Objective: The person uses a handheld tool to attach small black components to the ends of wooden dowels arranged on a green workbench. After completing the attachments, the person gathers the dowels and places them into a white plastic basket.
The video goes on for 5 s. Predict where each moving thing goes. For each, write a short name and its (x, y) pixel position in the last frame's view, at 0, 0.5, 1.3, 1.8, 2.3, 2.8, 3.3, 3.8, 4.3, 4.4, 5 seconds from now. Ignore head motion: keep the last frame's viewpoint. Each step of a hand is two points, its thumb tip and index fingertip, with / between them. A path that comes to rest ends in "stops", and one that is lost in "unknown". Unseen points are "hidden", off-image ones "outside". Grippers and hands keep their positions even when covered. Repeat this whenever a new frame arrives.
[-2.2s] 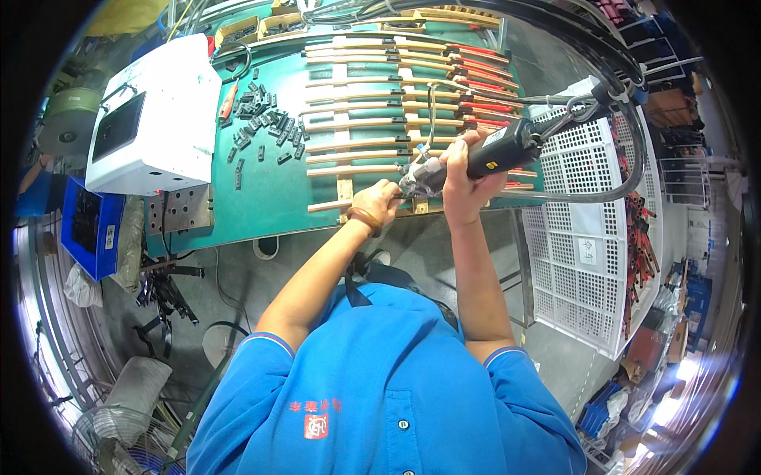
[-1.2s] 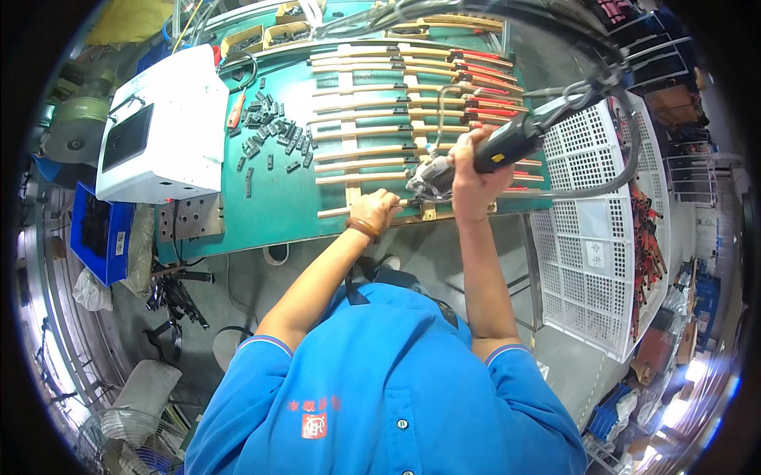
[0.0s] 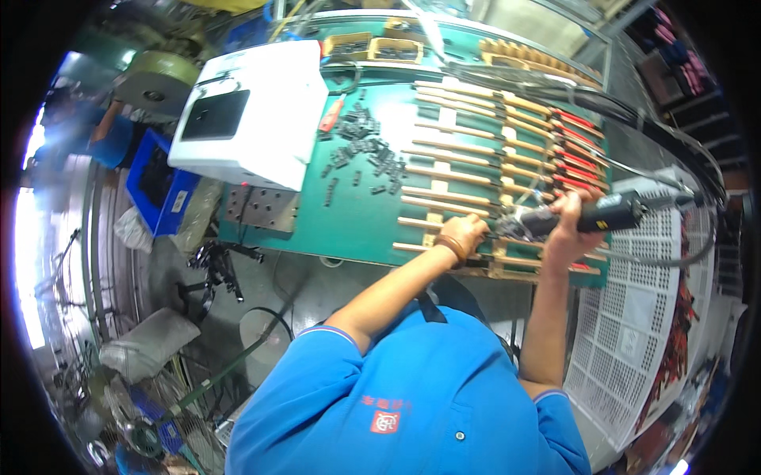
black electric screwdriver: (571, 218) (581, 225) (578, 222) (575, 226) (575, 229) (574, 232) (573, 241) (573, 239) (585, 235) (586, 234) (576, 222)
left hand: (481, 240)/(484, 230) (334, 153)/(332, 149) (470, 240)/(473, 234) (466, 242)/(470, 238) (469, 246)/(470, 247) (469, 257)/(472, 261) (465, 253)/(472, 258) (471, 250)/(477, 255) (462, 239)/(472, 260) (467, 245)/(463, 241) (482, 240)/(483, 232)
right hand: (571, 195)/(588, 187) (579, 204)/(591, 196) (567, 203)/(586, 190) (561, 206)/(583, 192) (562, 207)/(583, 194) (561, 213)/(579, 198) (561, 220)/(580, 205) (560, 221)/(578, 206) (572, 215)/(592, 204) (576, 212)/(595, 201) (563, 201)/(586, 192)

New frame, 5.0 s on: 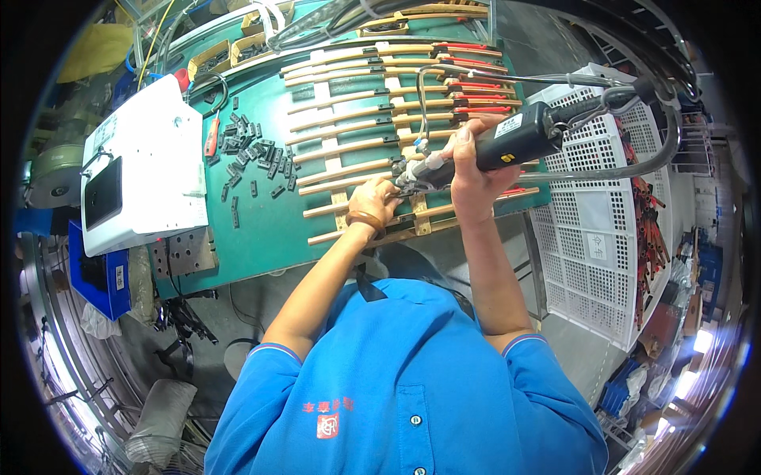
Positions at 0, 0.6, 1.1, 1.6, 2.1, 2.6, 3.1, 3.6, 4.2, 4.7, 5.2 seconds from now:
black electric screwdriver: (479, 153) (470, 155) (459, 162) (455, 148) (498, 102) (473, 119) (466, 122) (466, 126) (454, 127) (448, 121) (468, 98)
left hand: (399, 200)/(396, 193) (400, 201)/(393, 194) (395, 199)/(390, 195) (380, 200)/(378, 194) (390, 182)/(387, 171) (393, 181)/(390, 172) (392, 183)/(390, 173) (392, 183)/(390, 172) (374, 185)/(373, 178) (375, 184)/(373, 178) (390, 168)/(388, 161)
right hand: (456, 136)/(480, 117) (452, 139)/(469, 126) (431, 148)/(446, 134) (423, 144)/(445, 120) (483, 79)/(503, 65) (445, 104)/(467, 88) (441, 107)/(461, 95) (442, 112)/(463, 97) (422, 122)/(448, 95) (421, 111)/(438, 98) (449, 80)/(466, 64)

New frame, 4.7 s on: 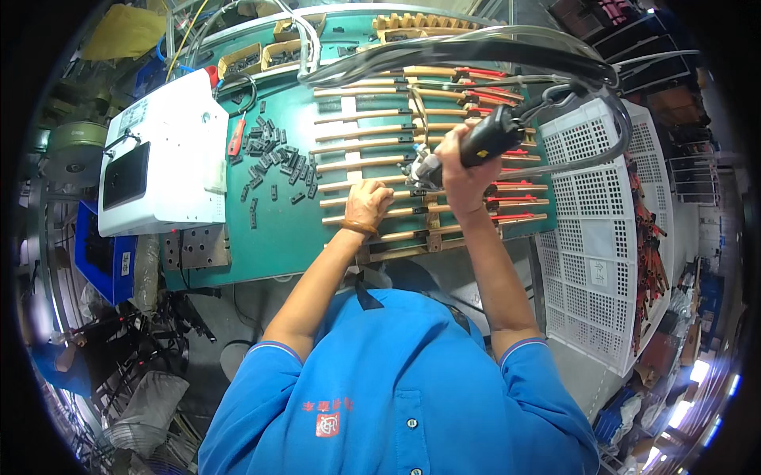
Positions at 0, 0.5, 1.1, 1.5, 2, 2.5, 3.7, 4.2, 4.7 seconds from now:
black electric screwdriver: (470, 147) (490, 128) (481, 134) (479, 135) (471, 133) (456, 125) (471, 116) (475, 112) (468, 115)
left hand: (392, 201)/(391, 194) (408, 186)/(406, 179) (406, 187)/(405, 180) (407, 188)/(403, 180) (400, 189)/(398, 180) (395, 188)/(391, 182) (400, 172)/(402, 157) stops
right hand: (446, 136)/(462, 125) (474, 109)/(490, 96) (463, 121)/(479, 109) (454, 123)/(477, 107) (441, 125)/(462, 109) (430, 120)/(444, 108) (445, 105)/(462, 91) (456, 97)/(473, 85) (441, 102)/(460, 89)

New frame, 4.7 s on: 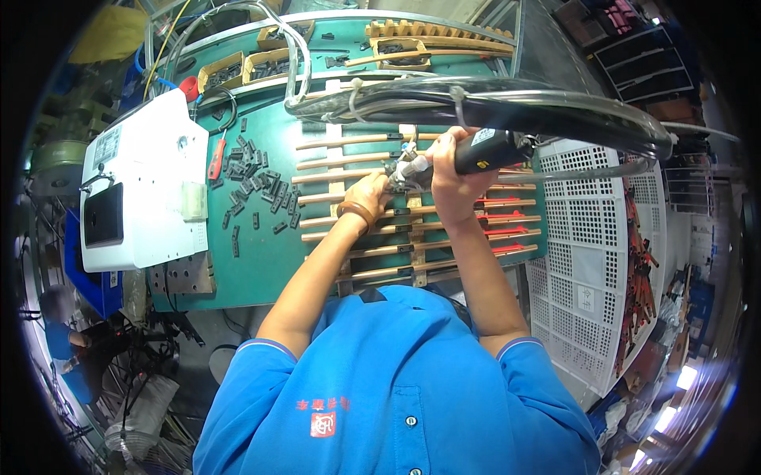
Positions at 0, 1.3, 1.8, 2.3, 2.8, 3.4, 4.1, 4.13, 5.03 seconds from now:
black electric screwdriver: (463, 158) (461, 132) (458, 138) (455, 138) (440, 145) (466, 150) (484, 129) (496, 123) (460, 116)
left hand: (387, 197)/(385, 187) (384, 177)/(382, 167) (384, 178)/(381, 168) (387, 177)/(382, 169) (372, 180)/(370, 167) (373, 179)/(373, 163) (375, 175)/(371, 170) (376, 176)/(372, 169) (388, 164)/(385, 153)
right hand: (434, 141)/(456, 128) (432, 114)/(449, 102) (432, 122)/(447, 114) (431, 120)/(443, 116) (412, 128)/(427, 119) (462, 137)/(457, 129) (467, 104)/(485, 92) (476, 97)/(495, 84) (442, 95)/(465, 85)

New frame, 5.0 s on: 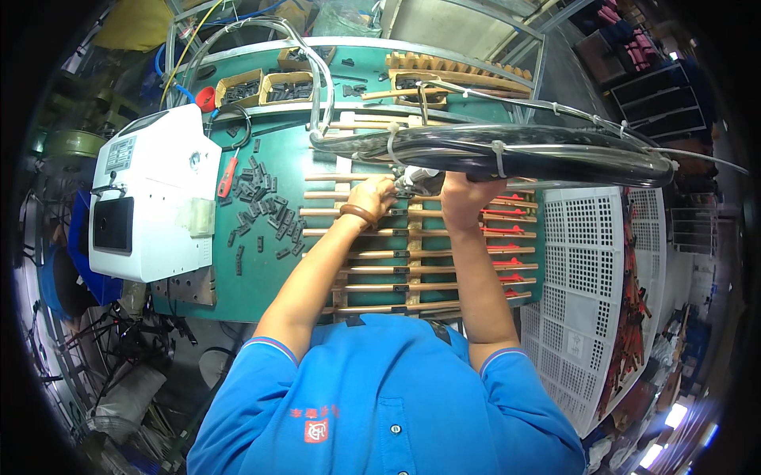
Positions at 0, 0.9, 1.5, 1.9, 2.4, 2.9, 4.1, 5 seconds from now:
black electric screwdriver: (466, 173) (466, 177) (461, 179) (462, 179) (461, 181) (451, 183) (452, 202) (467, 132)
left hand: (394, 201)/(392, 191) (393, 200)/(392, 191) (392, 202)/(391, 192) (393, 201)/(392, 192) (394, 200)/(392, 190) (382, 199)/(381, 191) (384, 197)/(381, 191) (392, 186)/(390, 175)
right hand: (451, 150)/(475, 142) (455, 147)/(473, 141) (447, 158)/(468, 149) (448, 158)/(468, 146) (452, 158)/(465, 151) (427, 162)/(453, 152) (435, 181)/(448, 177) (449, 118)/(462, 104)

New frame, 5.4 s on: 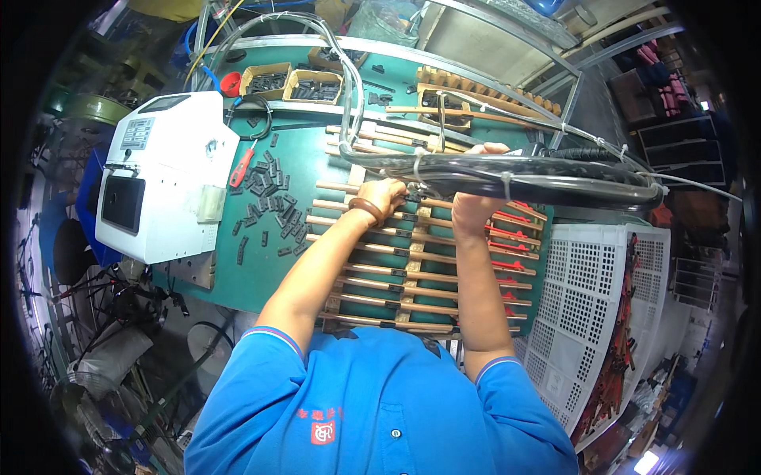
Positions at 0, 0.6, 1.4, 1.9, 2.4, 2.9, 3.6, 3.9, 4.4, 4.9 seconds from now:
black electric screwdriver: (478, 173) (501, 209) (504, 226) (507, 237) (500, 234) (501, 236) (513, 198) (489, 177) (478, 183) (466, 186)
left hand: (401, 200)/(402, 192) (279, 213)/(276, 205) (280, 230)/(276, 219) (408, 216)/(410, 223) (409, 223)/(410, 229) (409, 235)/(409, 238) (385, 198)/(383, 193) (403, 201)/(404, 188) (403, 198)/(404, 188) (396, 198)/(393, 192)
right hand: (471, 158)/(485, 153) (510, 184)/(521, 178) (502, 205)/(519, 196) (501, 209)/(522, 201) (489, 205)/(505, 198) (487, 210)/(507, 196) (500, 172)/(515, 174) (471, 166)/(495, 156) (459, 161)/(478, 150) (456, 166)/(472, 154)

